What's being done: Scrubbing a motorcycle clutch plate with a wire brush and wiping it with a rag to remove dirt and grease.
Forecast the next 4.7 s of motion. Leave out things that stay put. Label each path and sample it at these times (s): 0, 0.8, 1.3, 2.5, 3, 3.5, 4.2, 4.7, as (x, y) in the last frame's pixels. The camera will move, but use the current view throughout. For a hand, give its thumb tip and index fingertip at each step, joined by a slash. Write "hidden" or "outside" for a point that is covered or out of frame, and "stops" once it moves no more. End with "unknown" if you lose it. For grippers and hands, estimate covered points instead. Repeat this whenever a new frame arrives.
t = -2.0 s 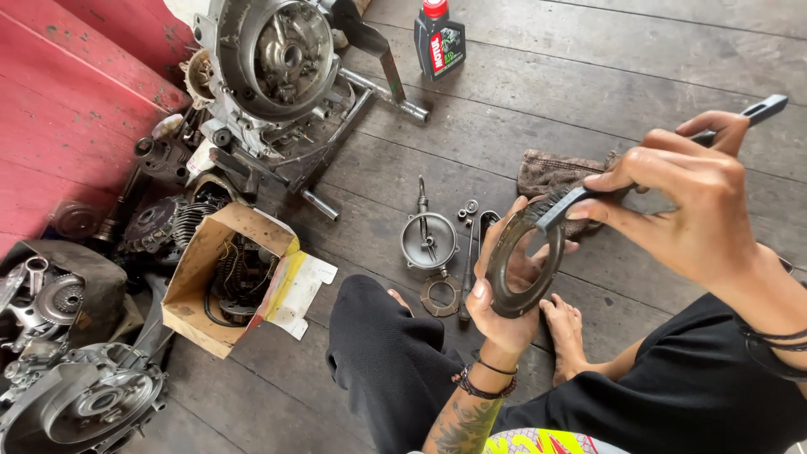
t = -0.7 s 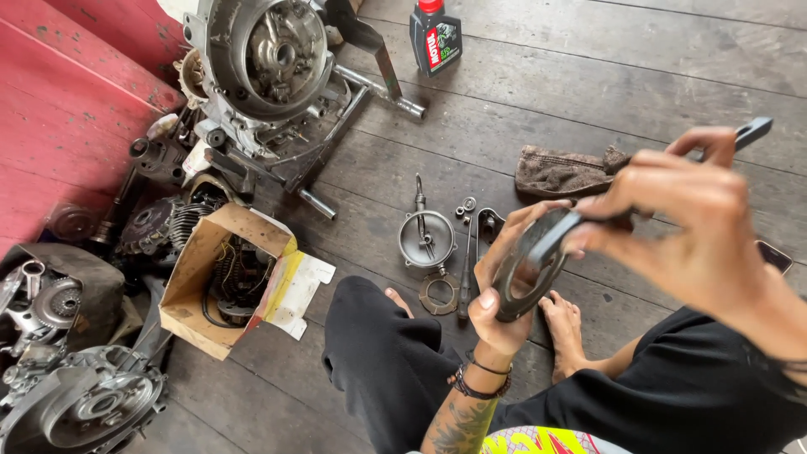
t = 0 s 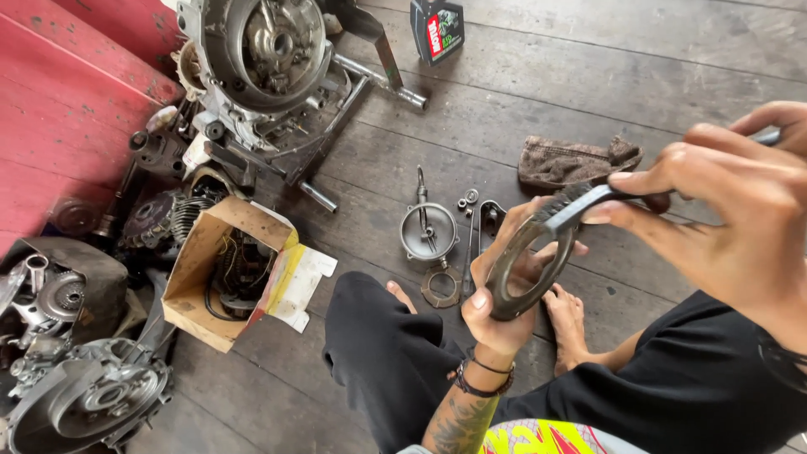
black wire brush: (663, 177) (658, 178) (657, 193) (640, 216) (655, 200) (633, 222) (641, 223) (660, 211)
left hand: (487, 289)/(546, 212) (491, 285)/(550, 196) (498, 280)/(558, 197) (487, 276)/(559, 210) (463, 279)/(555, 203) (457, 281)/(556, 227) (464, 283)/(566, 240) (464, 286)/(559, 206)
right hand: (586, 200)/(617, 203) (571, 230)/(594, 217) (570, 239)/(592, 227) (549, 259)/(572, 255) (559, 250)/(579, 242) (549, 266)/(568, 263) (549, 266)/(569, 263) (550, 249)/(582, 251)

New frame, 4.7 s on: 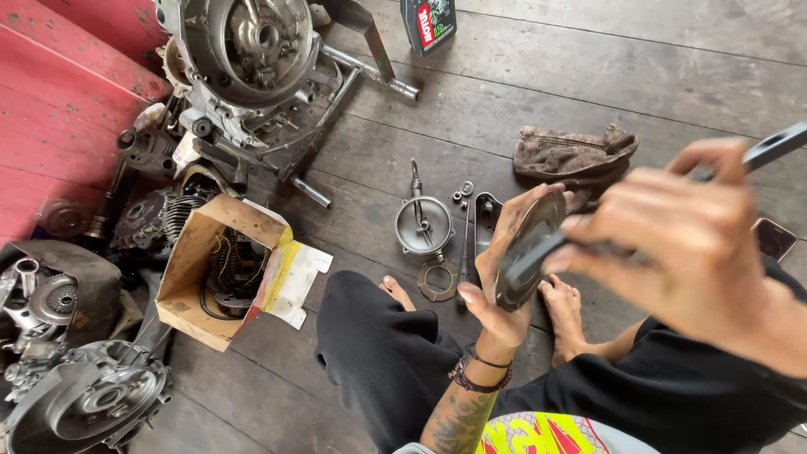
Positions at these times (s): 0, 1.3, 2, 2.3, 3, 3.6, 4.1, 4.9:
round metal clutch plate: (530, 251) (503, 237) (507, 245) (525, 242) (519, 244) (524, 249) (535, 244) (513, 244)
black wire brush: (661, 203) (730, 138) (667, 178) (662, 191) (662, 196) (649, 208) (628, 165) (627, 160)
left hand: (457, 286)/(555, 199) (427, 231)/(483, 161) (440, 247)/(506, 172) (469, 262)/(532, 169) (470, 270)/(507, 183) (484, 278)/(528, 196) (500, 261)/(545, 186) (475, 272)/(522, 180)
right hand: (546, 245)/(579, 246) (659, 149)/(700, 126) (574, 195)/(601, 194) (552, 212)/(588, 212) (565, 206)/(599, 197) (558, 219)/(588, 212) (583, 225)/(599, 197) (541, 217)/(568, 197)

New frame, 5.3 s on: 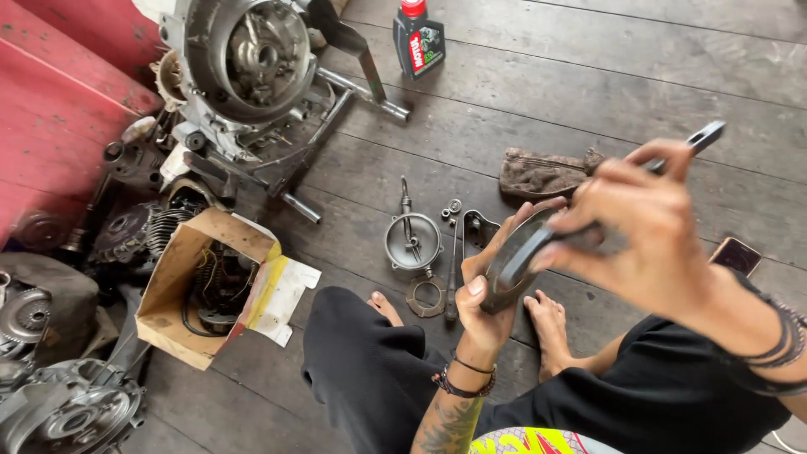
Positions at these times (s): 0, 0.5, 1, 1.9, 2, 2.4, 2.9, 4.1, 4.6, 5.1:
black wire brush: (615, 202) (625, 192) (639, 180) (630, 186) (643, 182) (634, 196) (649, 178) (645, 186) (646, 190) (645, 194)
left hand: (484, 284)/(537, 205) (492, 283)/(538, 203) (492, 274)/(534, 205) (478, 273)/(527, 211) (493, 283)/(538, 226) (479, 276)/(531, 216) (444, 289)/(527, 204) (443, 298)/(529, 206) stops
right hand: (530, 252)/(559, 235) (545, 241)/(579, 222) (553, 215)/(586, 202) (538, 221)/(570, 211) (546, 214)/(579, 203) (541, 223)/(568, 221) (554, 218)/(585, 208) (540, 227)/(579, 216) (543, 225)/(584, 215) (542, 237)/(580, 231)

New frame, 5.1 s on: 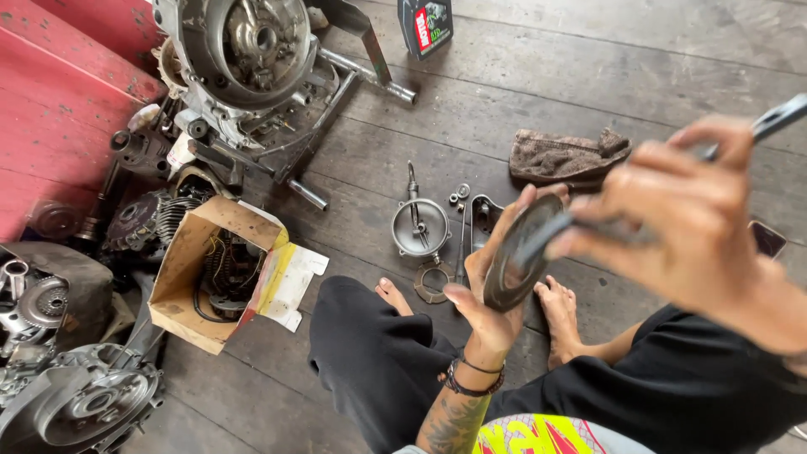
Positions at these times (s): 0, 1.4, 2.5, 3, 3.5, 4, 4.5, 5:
round metal clutch plate: (523, 252) (533, 253) (541, 260) (510, 249) (488, 231) (489, 220) (472, 220) (469, 216)
black wire brush: (662, 178) (674, 163) (650, 203) (733, 150) (638, 148) (596, 250) stops
dirty brown rag: (567, 159) (567, 159) (567, 159) (567, 159) (567, 159) (567, 159) (567, 159) (599, 127)
left hand: (442, 290)/(537, 190) (449, 278)/(559, 203) (460, 280)/(579, 228) (411, 249)/(509, 178) (398, 214)/(485, 162) (422, 204)/(483, 158) (415, 207)/(464, 166) (410, 210)/(456, 165)
right hand: (549, 225)/(589, 218) (577, 228)/(608, 202) (554, 274)/(582, 251) (698, 139)/(708, 186) (635, 166)/(622, 147) (599, 217)/(593, 189) (589, 197)/(574, 161) (645, 79)/(644, 81)

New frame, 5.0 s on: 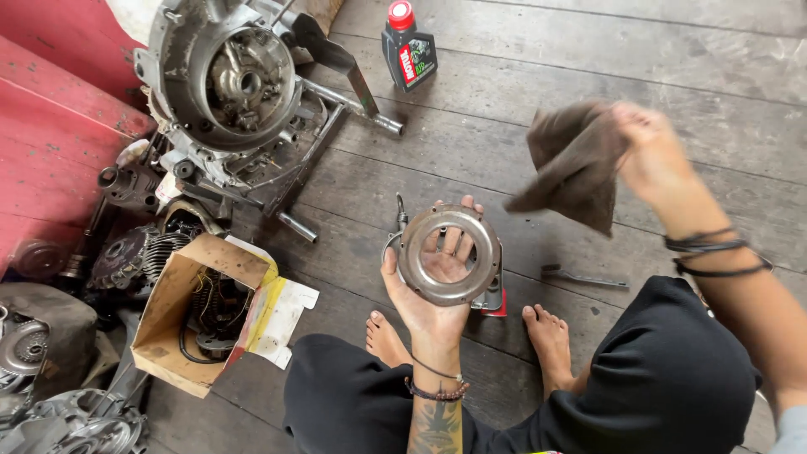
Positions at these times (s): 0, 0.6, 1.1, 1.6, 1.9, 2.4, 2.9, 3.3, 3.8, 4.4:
round metal clutch plate: (449, 255) (472, 240) (469, 265) (459, 262) (485, 276) (489, 292) (493, 282) (498, 287) (504, 288) (506, 288)
dirty brown rag: (574, 164) (498, 245) (508, 272) (525, 361) (512, 278) (493, 325) (535, 333) (647, 243) (504, 259) (527, 261)
left hand: (391, 250)/(436, 204) (422, 262)/(450, 214) (412, 277)/(444, 200) (398, 288)/(417, 200) (450, 285)/(478, 202) (452, 303)/(496, 218) (427, 268)/(479, 212) (405, 270)/(509, 205) (454, 278)/(485, 253) (457, 286)/(506, 255)
right hand: (616, 117)/(614, 119) (496, 221)/(498, 169) (517, 255)/(523, 237) (527, 336)/(524, 336) (530, 269)/(521, 247) (494, 319)/(492, 318) (568, 339)/(532, 344) (747, 188)/(721, 132) (508, 283)/(495, 283) (537, 261)/(520, 248)

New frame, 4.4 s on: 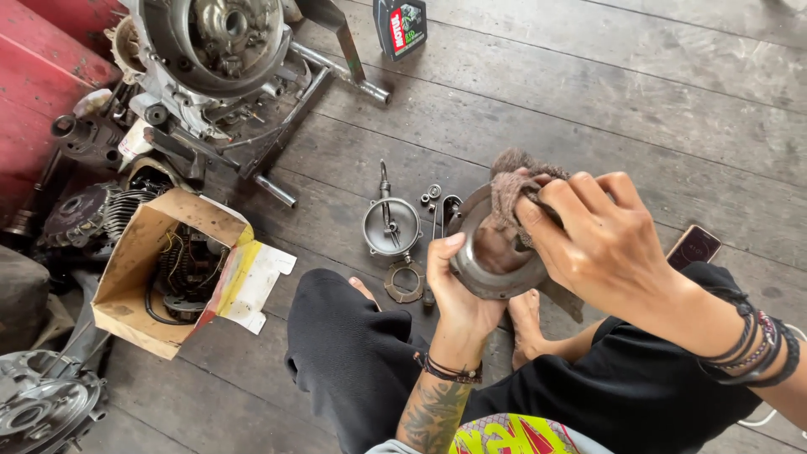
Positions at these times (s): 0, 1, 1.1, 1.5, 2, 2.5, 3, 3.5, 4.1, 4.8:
round metal clutch plate: (502, 241) (457, 226) (457, 227) (453, 222) (457, 222) (478, 221) (500, 227) (513, 224) (473, 215) (499, 159)
black wire brush: (554, 248) (554, 248) (554, 248) (554, 248) (561, 224) hidden (633, 203) (688, 203) (644, 244) hidden
dirty brown rag: (530, 208) (616, 189) (602, 146) (571, 156) stops
left hand: (453, 238)/(503, 209) (375, 220)/(452, 156) (376, 218)/(457, 156) (380, 213)/(451, 155) (380, 206)/(452, 151) (403, 205)/(484, 146) (450, 217)/(511, 156) (457, 211)/(498, 195) (413, 191)/(458, 149) (418, 194)/(476, 155)
right hand: (536, 212)/(522, 197) (694, 129)/(696, 109) (678, 121)/(689, 89) (573, 203)/(566, 180) (550, 241)/(555, 235) (619, 136)/(662, 124) (513, 204)/(565, 192) (508, 222)/(561, 208) (547, 290)/(529, 223) (557, 177)/(570, 178)

